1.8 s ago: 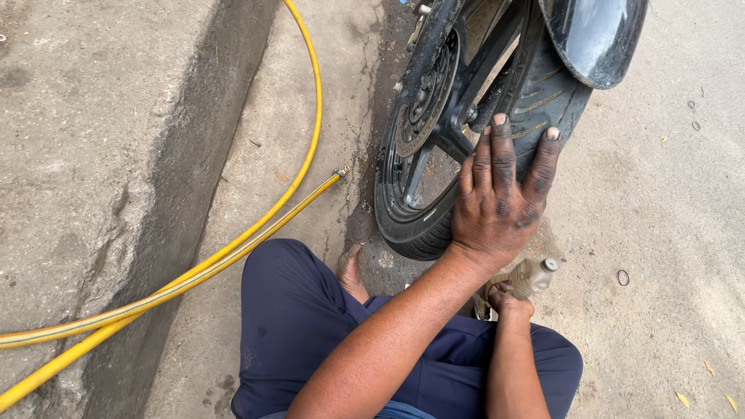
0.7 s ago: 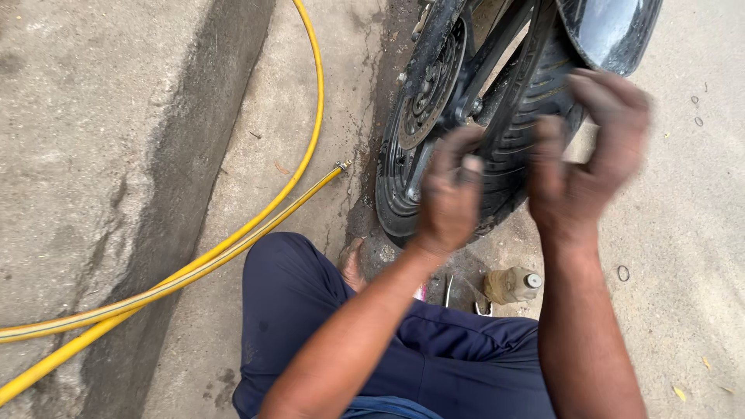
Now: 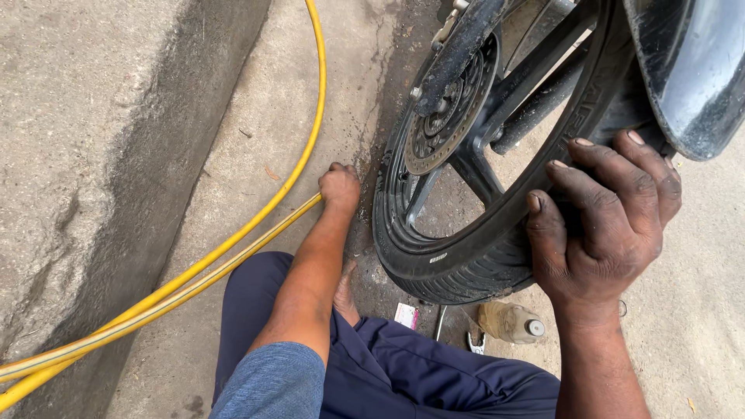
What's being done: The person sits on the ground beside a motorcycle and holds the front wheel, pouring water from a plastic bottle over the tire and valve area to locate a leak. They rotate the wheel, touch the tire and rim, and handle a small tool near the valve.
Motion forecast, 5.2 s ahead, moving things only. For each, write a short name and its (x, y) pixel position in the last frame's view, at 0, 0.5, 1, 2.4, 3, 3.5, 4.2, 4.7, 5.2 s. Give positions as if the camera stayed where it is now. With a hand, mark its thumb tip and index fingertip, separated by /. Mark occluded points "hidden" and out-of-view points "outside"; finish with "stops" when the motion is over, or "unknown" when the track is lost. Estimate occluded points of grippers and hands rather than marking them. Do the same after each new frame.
yellow air hose with metal nozzle: (227, 268) (236, 242) (255, 247) (268, 240) (276, 237) (272, 238) (171, 282) (281, 298) (281, 298)
black motorcycle front wheel: (506, 151) (509, 156) (513, 154) (568, 190) (567, 248) (558, 255) (538, 239) (525, 203) (491, 218)
left hand: (353, 169)/(345, 162) (392, 170)/(391, 171) (410, 169)/(404, 164) (415, 153)/(397, 160) (420, 159)/(409, 156) (419, 161)/(409, 160) (334, 169)/(319, 144) (458, 280)/(455, 204) (481, 292)/(443, 200)
right hand: (533, 188)/(556, 181) (533, 190)/(555, 183) (532, 190)/(554, 183) (523, 194)/(542, 180) (547, 199)/(563, 181) (551, 199)/(568, 182) (554, 191)/(573, 184) (453, 252)/(508, 209) (395, 384)/(402, 357)

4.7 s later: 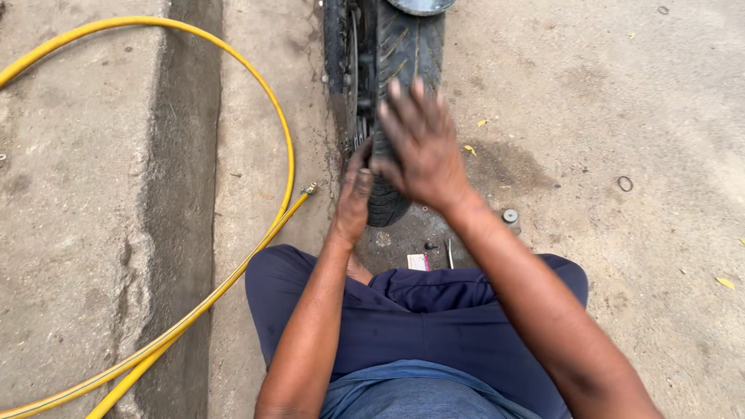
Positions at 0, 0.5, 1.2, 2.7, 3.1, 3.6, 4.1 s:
clear plastic water bottle: (509, 223) (509, 223) (509, 223) (486, 230) (451, 230) (509, 227) (485, 161)
black motorcycle front wheel: (393, 105) (389, 131) (357, 119) (367, 107) (367, 107) (367, 107) (370, 97)
left hand: (378, 180)/(371, 139) (417, 191)/(360, 141) (368, 192)/(338, 147) (468, 271)/(443, 209) (466, 227)/(442, 205) (491, 205)/(495, 197) (403, 103)/(358, 47)
right hand: (373, 167)/(385, 115) (407, 307)/(407, 286) (420, 296)/(422, 279) (509, 226)/(520, 205) (509, 288)/(507, 278) (508, 257)/(523, 219) (483, 166)/(487, 163)

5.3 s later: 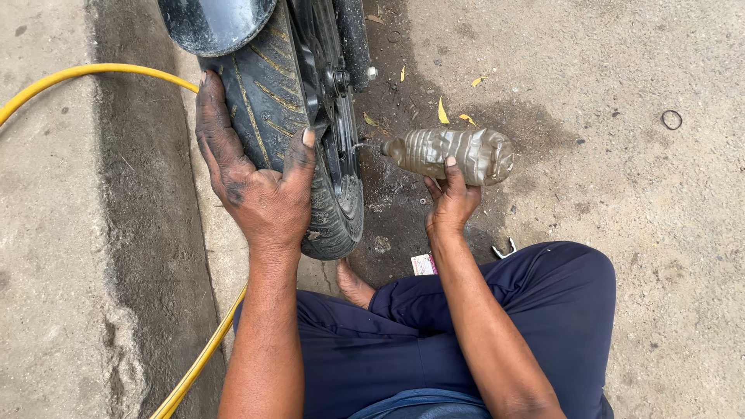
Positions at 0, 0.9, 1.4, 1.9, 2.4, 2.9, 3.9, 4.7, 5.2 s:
clear plastic water bottle: (452, 156) (463, 157) (526, 164) (523, 164) (527, 161) (537, 150) (577, 162) (541, 164) (535, 164)
black motorcycle front wheel: (291, 128) (289, 129) (288, 127) (285, 127) (287, 124) (311, 126) (296, 119) stops
left hand: (314, 134)/(215, 91) (313, 133)/(213, 91) (312, 134)/(212, 91) (312, 133)/(211, 90) (312, 129)/(213, 87) (279, 170)/(253, 127) (313, 231)/(306, 189) (313, 235)/(312, 194) (314, 232)/(313, 193)
right hand: (453, 161)/(461, 156) (479, 165)/(478, 157) (548, 171)/(526, 155) (546, 171)/(527, 153) (544, 169)/(535, 150) (544, 173)/(556, 129) (585, 187)/(590, 162) (553, 192)/(561, 160) (551, 188)/(545, 161)

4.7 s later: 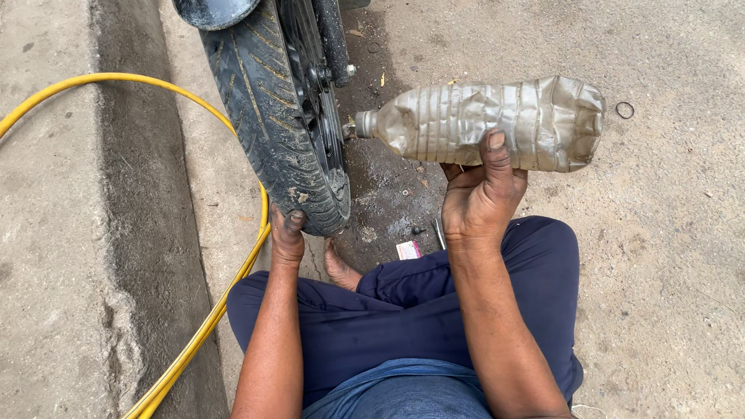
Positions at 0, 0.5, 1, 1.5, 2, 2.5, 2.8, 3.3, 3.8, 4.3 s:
clear plastic water bottle: (489, 125) (484, 124) (474, 182) (461, 194) (465, 194) stops
left hand: (300, 212)/(300, 181) (301, 210)/(300, 181) (317, 145)/(226, 130) (308, 152)/(212, 138) (307, 152)/(212, 140) (309, 154)/(216, 139) (310, 153)/(216, 140) (313, 154)/(220, 138) stops
right hand: (497, 143)/(508, 123) (496, 140)/(494, 125) (489, 178)/(475, 175) (476, 188)/(466, 189) (480, 189)/(469, 191) (480, 190)/(469, 194) stops

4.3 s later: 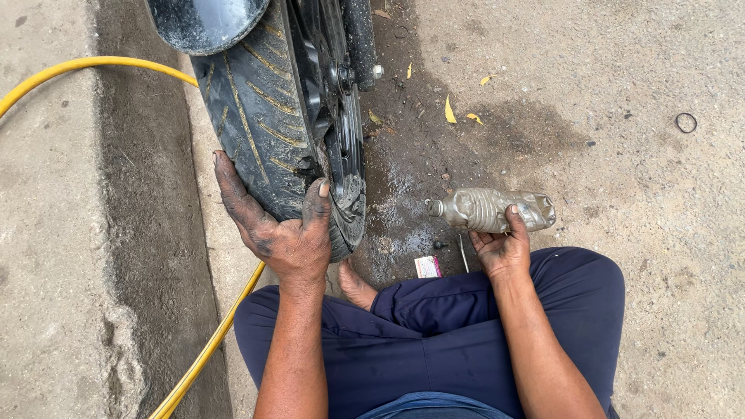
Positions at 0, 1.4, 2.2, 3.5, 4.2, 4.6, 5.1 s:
clear plastic water bottle: (495, 211) (466, 196) (424, 186) (388, 153) (441, 203) stops
black motorcycle front wheel: (287, 128) (248, 135) (238, 143) (245, 138) stops
left hand: (331, 183)/(222, 166) (258, 197)/(151, 165) (250, 203)/(148, 174) (262, 203)/(167, 178) (259, 196)/(166, 170) stops
right hand: (514, 206)/(498, 207) (517, 207)/(503, 208) (513, 210)/(505, 208) (481, 159)/(477, 157) (514, 195)/(498, 197) stops

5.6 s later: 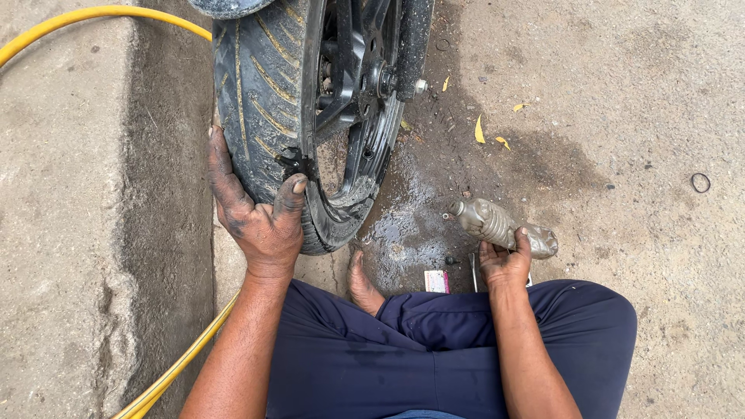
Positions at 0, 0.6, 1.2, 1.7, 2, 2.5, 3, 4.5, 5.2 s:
clear plastic water bottle: (504, 227) (501, 227) (491, 193) (532, 217) stops
black motorcycle front wheel: (306, 122) (306, 121) (290, 135) (296, 133) (293, 138) (291, 131) (292, 129) (291, 126) (290, 123)
left hand: (308, 182)/(217, 138) (308, 183)/(216, 141) (300, 197)/(204, 155) (304, 195)/(207, 150) (305, 196)/(207, 153) (300, 199)/(206, 156) (301, 199)/(207, 156) (298, 201)/(205, 161) (297, 199)/(207, 163)
right hand: (524, 226)/(507, 228) (524, 226)/(507, 227) (535, 225)/(512, 218) (531, 251)/(504, 238) (399, 216)/(399, 180) (388, 190)/(374, 160) (384, 187)/(374, 160) (382, 179)/(373, 160) (380, 179)/(373, 159)

